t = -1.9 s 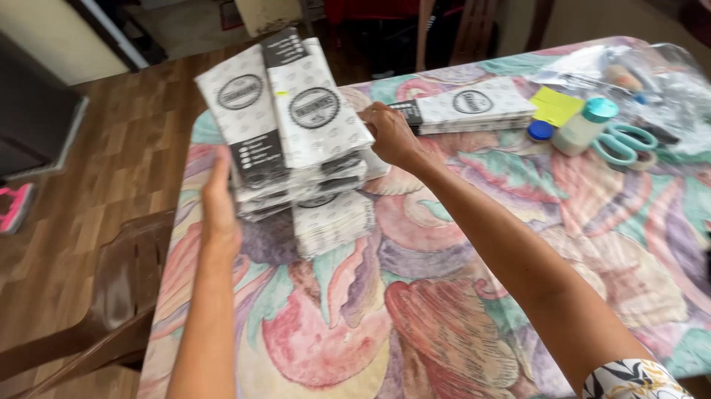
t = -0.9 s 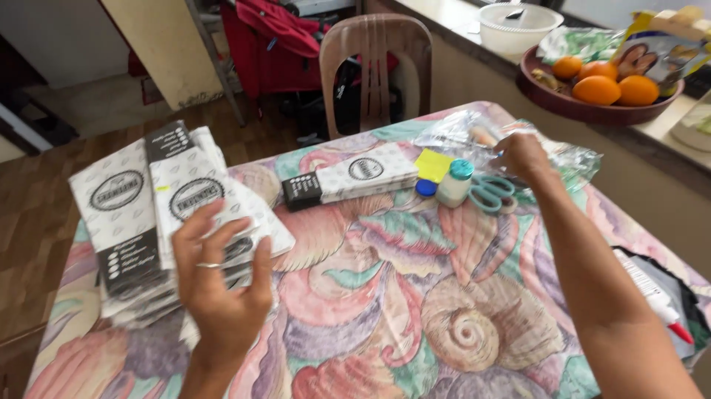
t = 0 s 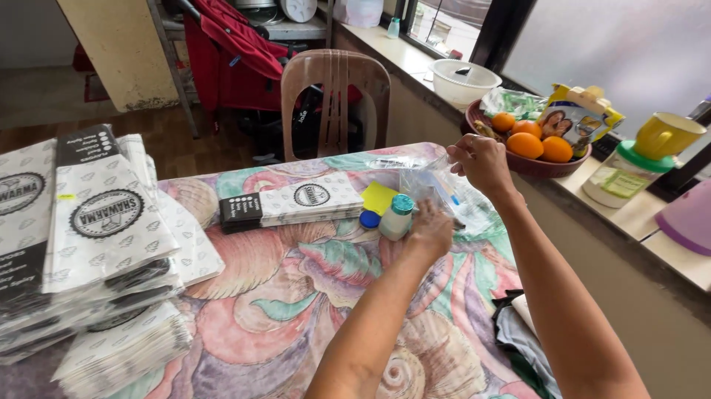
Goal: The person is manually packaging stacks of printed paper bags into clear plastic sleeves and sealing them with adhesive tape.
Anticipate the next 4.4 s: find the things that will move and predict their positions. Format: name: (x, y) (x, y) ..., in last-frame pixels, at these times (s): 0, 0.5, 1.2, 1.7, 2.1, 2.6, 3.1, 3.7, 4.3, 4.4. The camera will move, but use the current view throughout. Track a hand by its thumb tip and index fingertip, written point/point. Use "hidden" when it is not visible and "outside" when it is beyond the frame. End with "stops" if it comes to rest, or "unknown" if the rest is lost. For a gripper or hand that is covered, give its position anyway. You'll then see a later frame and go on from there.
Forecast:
stack of printed shawarma paper bags: (294, 203) (294, 203) (294, 203) (294, 203) (294, 203) (294, 203) (294, 203) (298, 207) (288, 212) (313, 259)
clear plastic sleeve: (435, 183) (486, 164) (579, 186) (537, 241) (317, 311) (231, 377) (243, 368) (230, 387) outside outside
left hand: (453, 233)/(443, 217) (457, 221)/(430, 193) (487, 229)/(497, 205) (373, 264)/(381, 256) (268, 320)/(255, 321) outside outside outside outside/(100, 374) (250, 355)/(205, 289)
right hand: (450, 147)/(450, 155) (531, 109)/(530, 120) (689, 80)/(678, 114) unknown

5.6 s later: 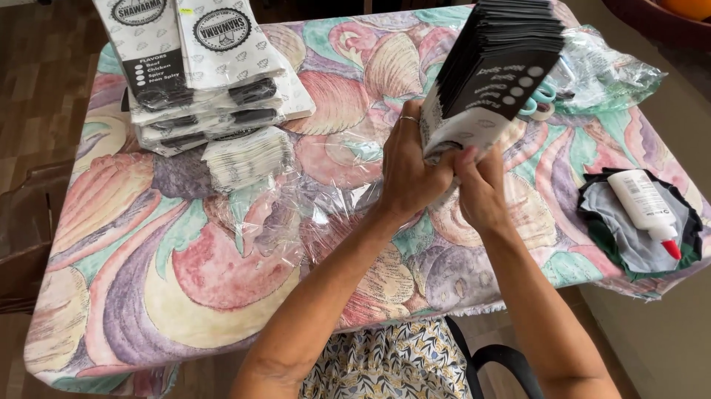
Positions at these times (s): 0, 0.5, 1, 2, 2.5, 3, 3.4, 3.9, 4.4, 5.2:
stack of printed shawarma paper bags: (480, 100) (475, 109) (500, 144) (474, 240) (507, 242) (484, 217) (463, 194) (498, 143) (483, 170) (442, 193)
clear plastic sleeve: (322, 205) (322, 205) (322, 205) (322, 205) (322, 205) (338, 183) (393, 254) (385, 161) (442, 131) (426, 134)
left hand: (457, 157)/(439, 115) (445, 153)/(435, 132) (475, 179)/(467, 146) (460, 224)/(461, 211) (413, 210)/(420, 141) (339, 146)/(326, 147) (410, 182)/(402, 164) (329, 145)/(356, 133) (369, 164)/(426, 81) (429, 193)/(468, 196)
right hand: (470, 136)/(450, 110) (465, 135)/(439, 134) (505, 161)/(516, 143) (525, 277)/(548, 158) (534, 259)/(532, 227) unknown

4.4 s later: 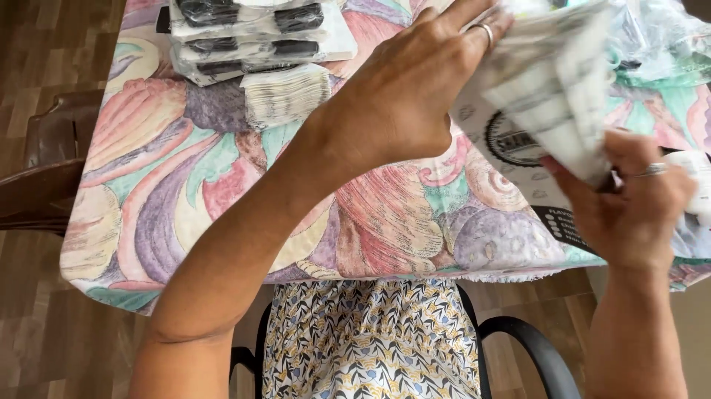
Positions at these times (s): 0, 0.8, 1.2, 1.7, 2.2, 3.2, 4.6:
stack of printed shawarma paper bags: (544, 127) (499, 145) (503, 165) (498, 168) (463, 178) (465, 150) (442, 165)
clear plastic sleeve: (522, 67) (491, 79) (475, 75) (481, 90) (450, 97) (457, 110) (448, 121)
left hand: (428, 103)/(514, 5) (481, 146)/(524, 154) (426, 116)/(422, 105) (435, 145)/(451, 129) (495, 124)/(488, 112) (599, 213)/(605, 191) (566, 190)/(584, 202)
right hand: (554, 161)/(601, 148) (523, 161)/(527, 166) (518, 167)/(513, 154) (513, 163)/(502, 161) (469, 183)/(501, 210) (536, 146)/(541, 166) (488, 148)/(501, 143)

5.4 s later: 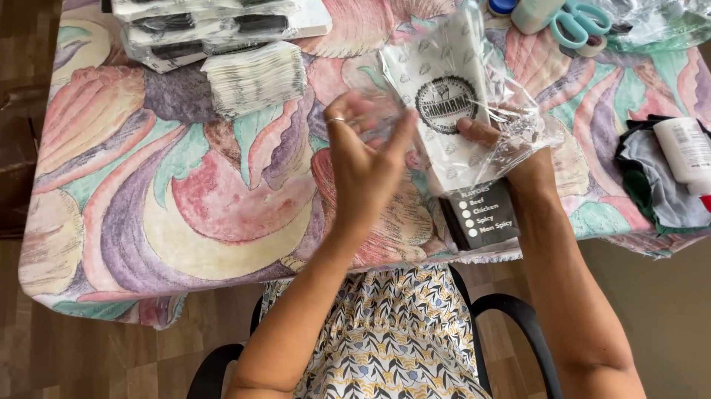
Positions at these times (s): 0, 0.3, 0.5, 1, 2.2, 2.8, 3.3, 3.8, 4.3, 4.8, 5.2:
stack of printed shawarma paper bags: (458, 131) (419, 119) (417, 124) (407, 144) (393, 143) (412, 151) (398, 140) stops
clear plastic sleeve: (467, 105) (439, 91) (425, 110) (419, 137) (398, 134) (413, 149) (402, 136) (411, 128) (400, 129) (399, 129) (423, 119)
left hand: (424, 119)/(382, 109) (425, 110)/(427, 120) (421, 137)/(451, 156) (355, 150)/(364, 68) (547, 164)/(534, 158) (349, 145)/(350, 106) (354, 123)/(345, 68) (346, 106)/(317, 63) (336, 100)/(322, 76) (327, 89)/(317, 84) (329, 81)/(318, 85)
right hand: (449, 109)/(457, 99) (442, 108)/(450, 94) (447, 111)/(442, 102) (444, 160)/(433, 118) (443, 193)/(471, 157) (520, 189)/(559, 154) (501, 162)/(504, 166) (580, 176)/(526, 122) (471, 148)/(494, 132) (544, 138)/(546, 119) (562, 127)/(583, 133)

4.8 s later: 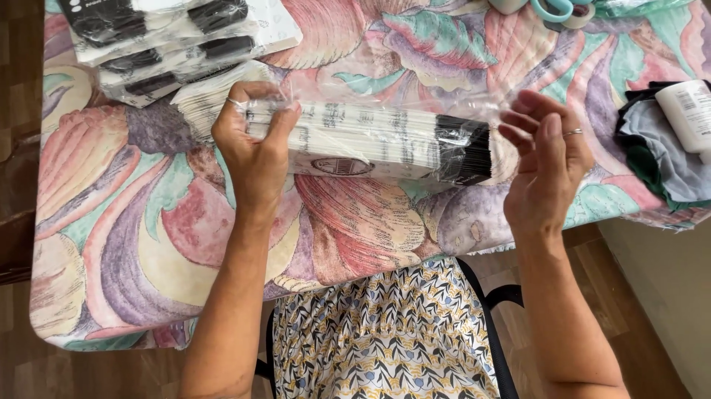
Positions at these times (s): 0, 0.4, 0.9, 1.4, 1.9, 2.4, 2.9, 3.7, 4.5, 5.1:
stack of printed shawarma paper bags: (369, 144) (369, 140) (374, 146) (380, 122) (352, 129) (310, 179) (303, 191) (299, 204) (279, 231) (284, 229)
clear plastic sleeve: (372, 133) (393, 121) (396, 135) (389, 119) (361, 119) (322, 169) (320, 180) (324, 186) (280, 214) (286, 217)
left hand: (293, 103)/(282, 99) (293, 94)/(284, 100) (320, 147)/(283, 113) (311, 117)/(266, 101) (265, 120)/(214, 105) (235, 176)/(191, 159) (234, 220)/(195, 163) (218, 174)/(204, 165) (198, 164)/(129, 149) (241, 95)/(183, 73)
right hand: (525, 123)/(526, 103) (541, 110)/(563, 115) (476, 191)/(516, 134) (467, 196)/(497, 170) (504, 185)/(509, 194) (513, 144)/(486, 139) (475, 133)/(484, 121) (421, 167)/(424, 138) (342, 152)/(368, 149) (436, 121)/(442, 119)

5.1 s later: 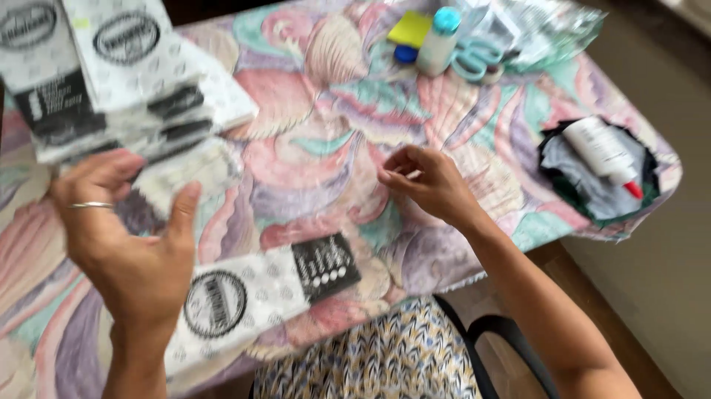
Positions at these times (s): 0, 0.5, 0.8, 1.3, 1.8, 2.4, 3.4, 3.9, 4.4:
small roll of clear tape: (490, 74) (494, 79) (496, 81) (501, 293) (535, 383) (534, 391) (527, 384) (484, 344) (479, 329)
teal-handled scissors: (474, 59) (474, 59) (474, 59) (474, 59) hidden hidden hidden hidden (500, 151)
left hand: (196, 178)/(139, 168) (398, 182)/(394, 172) (429, 226)/(422, 198) (483, 317)/(473, 282) (520, 385)/(523, 356) (514, 397)/(522, 387) (518, 390)/(515, 384) (480, 361)/(474, 356) (468, 344)/(463, 343)
right hand: (382, 174)/(388, 171) (479, 88)/(484, 74) (502, 85)/(498, 81) (514, 299)/(509, 294) outside/(569, 390) (531, 389)/(532, 373) outside unknown

